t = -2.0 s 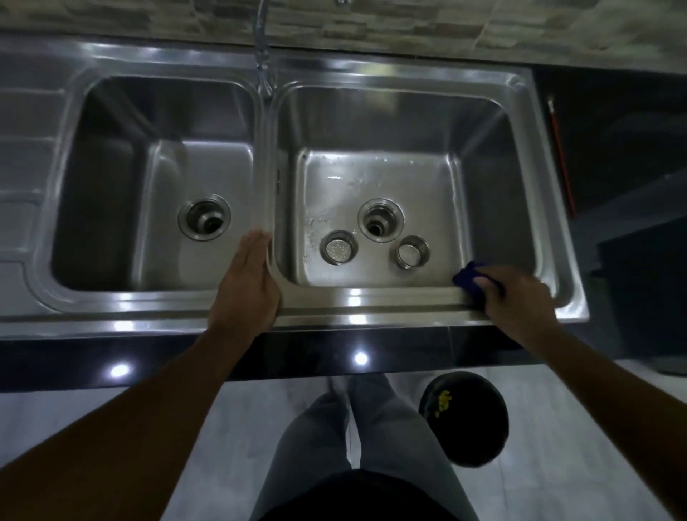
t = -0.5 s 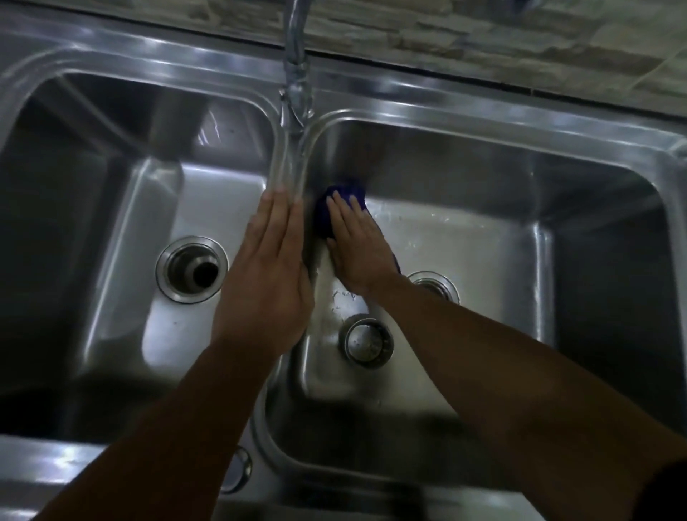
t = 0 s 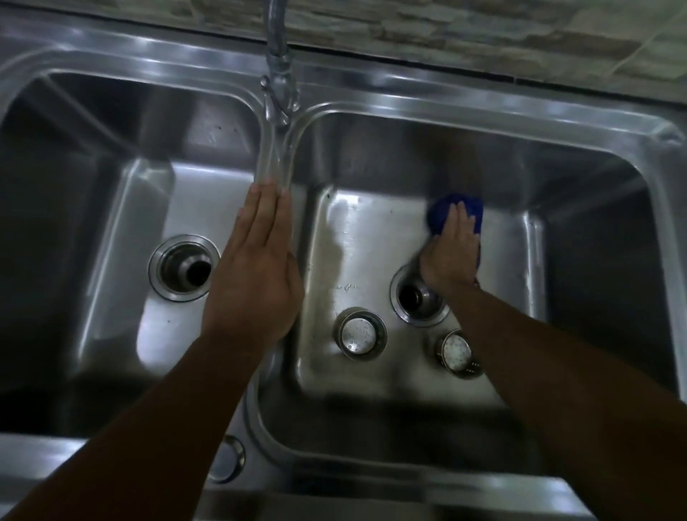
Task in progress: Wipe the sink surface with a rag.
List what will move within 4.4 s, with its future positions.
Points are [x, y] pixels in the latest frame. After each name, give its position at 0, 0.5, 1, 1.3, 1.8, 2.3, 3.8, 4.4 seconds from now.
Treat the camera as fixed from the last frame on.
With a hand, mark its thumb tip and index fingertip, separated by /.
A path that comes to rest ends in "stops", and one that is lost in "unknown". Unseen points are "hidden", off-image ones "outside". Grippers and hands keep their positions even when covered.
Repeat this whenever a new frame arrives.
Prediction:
blue rag: [454, 215] [363, 216] [502, 228] [402, 217] [511, 266] [402, 219] [447, 226] [515, 282]
metal drain strainer basket: [458, 353] [458, 353] [458, 353] [458, 353] [458, 353] [458, 353] [458, 353] [474, 357]
left hand: [287, 245]/[281, 189] [310, 236]/[290, 182] [331, 221]/[315, 166] [322, 219]/[314, 167] [315, 217]/[314, 166] [317, 219]/[315, 167] [323, 232]/[319, 175] [470, 387]/[477, 315]
right hand: [437, 241]/[457, 207] [370, 251]/[359, 204] [470, 248]/[502, 220] [407, 252]/[398, 205] [494, 300]/[511, 258] [395, 257]/[392, 208] [448, 251]/[440, 217] [513, 311]/[511, 270]

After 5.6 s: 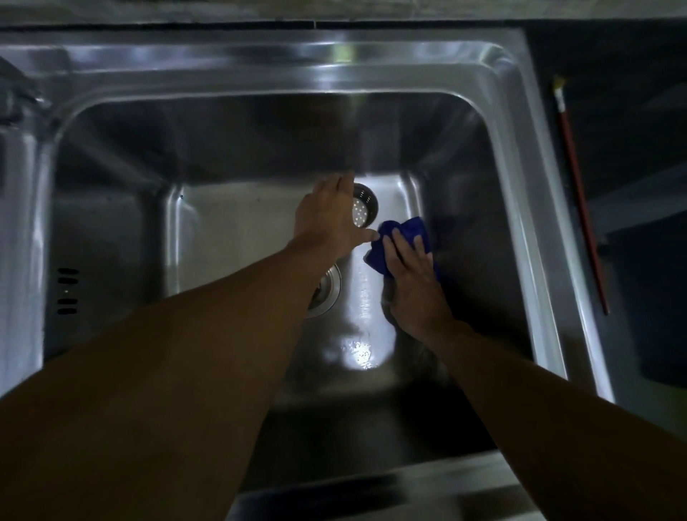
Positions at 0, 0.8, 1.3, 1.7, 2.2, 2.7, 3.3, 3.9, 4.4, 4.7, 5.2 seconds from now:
blue rag: [398, 245] [344, 296] [330, 300] [325, 360] [381, 356] [339, 368] [376, 342] [329, 365] [302, 368] [263, 355] [267, 353]
metal drain strainer basket: [237, 348] [237, 348] [237, 348] [237, 348] [237, 348] [237, 348] [237, 348] [236, 352] [239, 306] [238, 259] [243, 217]
left hand: [378, 235]/[349, 172] [88, 281]/[72, 214] [82, 268]/[65, 208] [81, 268]/[66, 207] [82, 269]/[65, 206] [84, 271]/[67, 206] [85, 269]/[70, 205] [235, 394]/[225, 312] [241, 342]/[227, 283] [250, 289]/[225, 232] [263, 235]/[223, 185]
right hand: [392, 281]/[391, 234] [357, 333]/[330, 294] [353, 336]/[319, 300] [350, 375]/[317, 360] [424, 378]/[375, 376] [376, 380]/[338, 383] [398, 360]/[361, 351] [349, 380]/[325, 383] [325, 387]/[301, 378] [291, 372]/[260, 362] [295, 368]/[261, 358]

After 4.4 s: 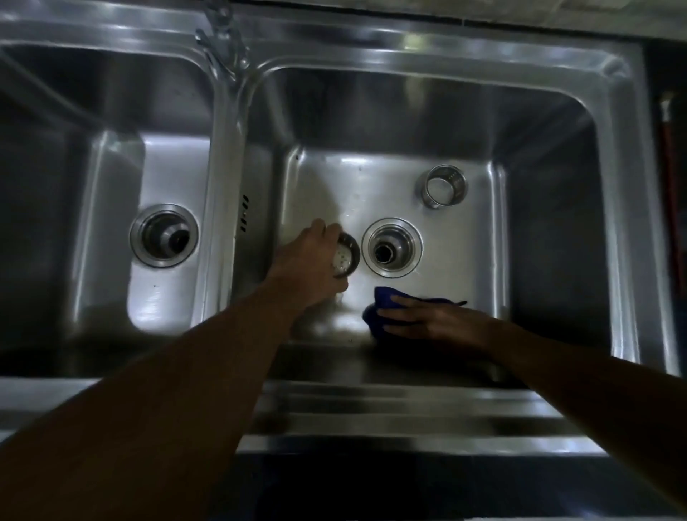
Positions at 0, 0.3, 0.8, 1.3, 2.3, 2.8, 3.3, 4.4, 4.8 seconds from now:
blue rag: [389, 315] [355, 300] [354, 301] [352, 301] [321, 310] [298, 247] [394, 304] [336, 304] [380, 325]
metal drain strainer basket: [340, 256] [343, 216] [349, 182] stops
left hand: [345, 284]/[338, 233] [354, 242]/[339, 191] [366, 199]/[337, 152] [304, 169]/[304, 144] [246, 184]/[234, 122] [246, 183]/[235, 122] [245, 179]/[236, 127] [325, 345]/[316, 287] [361, 318]/[355, 318]
right hand: [409, 332]/[386, 323] [378, 317]/[352, 305] [377, 317]/[349, 304] [370, 322]/[345, 303] [340, 331]/[313, 321] [297, 268]/[282, 241] [413, 316]/[389, 303] [343, 323]/[337, 287] [364, 351]/[372, 312]

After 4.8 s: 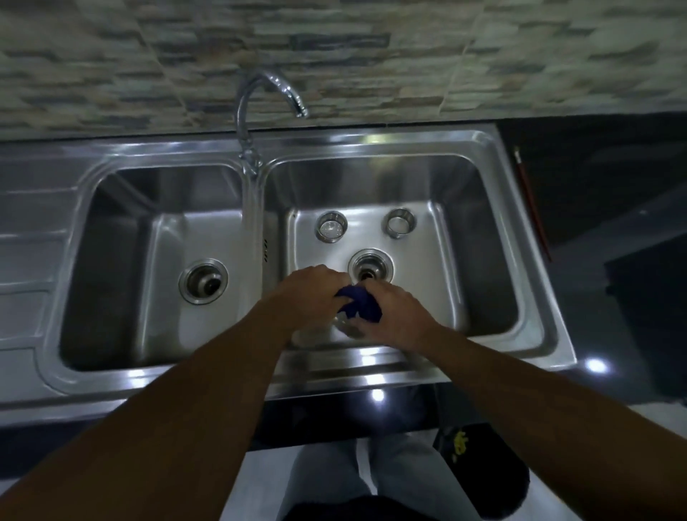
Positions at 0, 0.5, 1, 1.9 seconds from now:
blue rag: [359, 303] [462, 283] [646, 287] [618, 322]
left hand: [345, 297]/[342, 300] [417, 272]/[432, 272] [573, 254]/[617, 241] [568, 311]/[603, 284]
right hand: [352, 323]/[353, 297] [492, 293]/[477, 272] [667, 321]/[677, 291] [594, 342]/[604, 313]

